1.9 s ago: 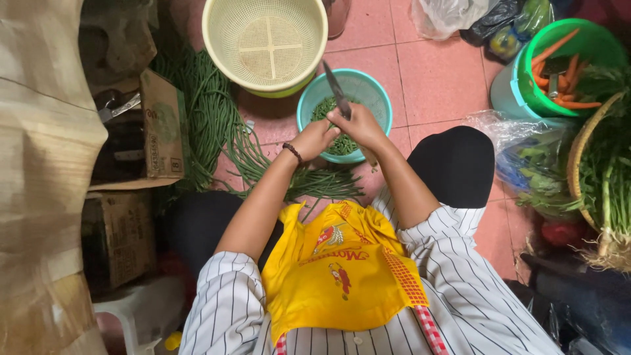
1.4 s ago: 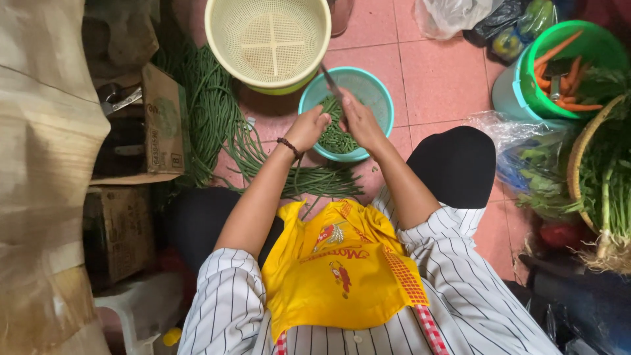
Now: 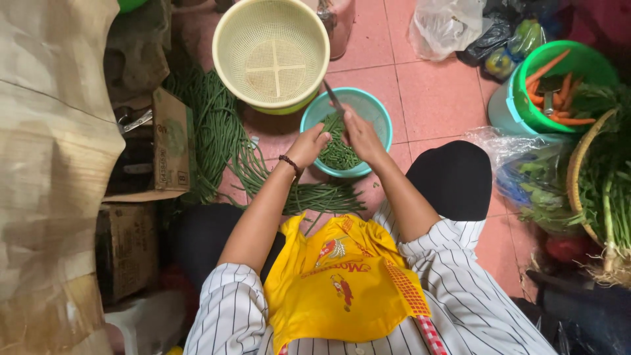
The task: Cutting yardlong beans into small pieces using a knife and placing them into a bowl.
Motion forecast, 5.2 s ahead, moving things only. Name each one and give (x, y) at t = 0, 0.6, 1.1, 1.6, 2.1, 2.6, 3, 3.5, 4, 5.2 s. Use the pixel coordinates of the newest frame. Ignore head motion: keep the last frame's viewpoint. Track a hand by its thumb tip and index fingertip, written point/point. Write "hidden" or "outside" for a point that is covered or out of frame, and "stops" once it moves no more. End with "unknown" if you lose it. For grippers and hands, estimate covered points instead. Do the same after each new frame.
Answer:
kitchen knife: (341, 111) (340, 113) (325, 121) (343, 119) (342, 110) (334, 112) (346, 116) (328, 118) (345, 118) (346, 117)
yardlong bean strands: (299, 177) (300, 178) (300, 178) (301, 176) (302, 174) (302, 172) (303, 171) (299, 172) hidden (323, 129)
left hand: (330, 134)/(327, 134) (339, 143)/(333, 144) (329, 129)/(326, 139) (334, 133)/(324, 115) (328, 130)/(332, 133) (334, 133)/(333, 134) (332, 137)/(331, 146) (328, 129)/(329, 138) (335, 131)/(328, 123) (337, 130)/(331, 124)
right hand: (347, 110)/(334, 105) (346, 112)/(342, 126) (335, 119)/(326, 111) (333, 120)/(336, 120) (349, 107)/(334, 104) (337, 110)/(338, 119) (332, 123)/(337, 123) (333, 119)/(329, 119) (335, 119)/(341, 121) (336, 116)/(339, 118)

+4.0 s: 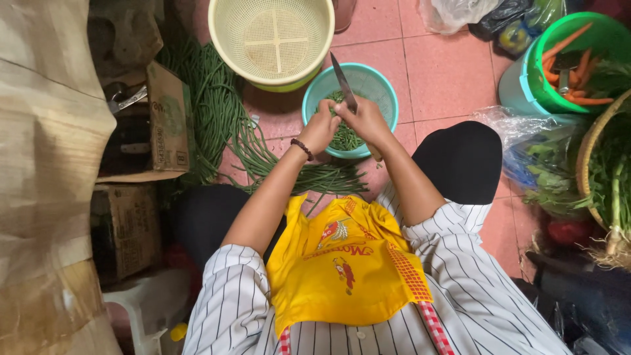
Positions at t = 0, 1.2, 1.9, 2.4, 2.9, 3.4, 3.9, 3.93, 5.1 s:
kitchen knife: (351, 102) (352, 100) (360, 93) (332, 100) (351, 91) (342, 103) (332, 98) stops
yardlong bean strands: hidden (328, 112) (312, 163) (306, 163) (303, 161) (299, 158) (292, 158) (293, 158) hidden
left hand: (339, 116)/(332, 107) (342, 114)/(336, 108) (343, 115)/(339, 107) (330, 107)/(331, 108) (264, 99)/(256, 100) (309, 93)/(327, 112) (325, 111)/(329, 121) (326, 112)/(330, 122) (337, 122)/(336, 121)
right hand: (341, 102)/(346, 105) (342, 99)/(345, 102) (346, 93)/(351, 98) (336, 102)/(330, 96) (353, 91)/(353, 101) (325, 110)/(323, 108) (339, 97)/(331, 95) (339, 97)/(333, 97) (339, 100)/(345, 106)

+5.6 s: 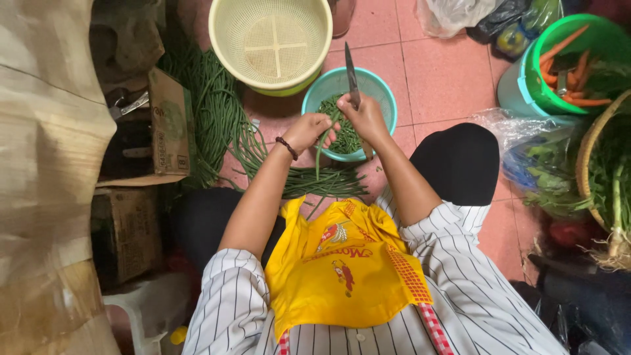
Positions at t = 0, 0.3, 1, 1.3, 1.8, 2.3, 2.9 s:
kitchen knife: (355, 99) (331, 103) (351, 102) (340, 93) (337, 97) (354, 100) (346, 89)
yardlong bean strands: (319, 148) (313, 144) (314, 143) (317, 137) (317, 135) (317, 132) hidden

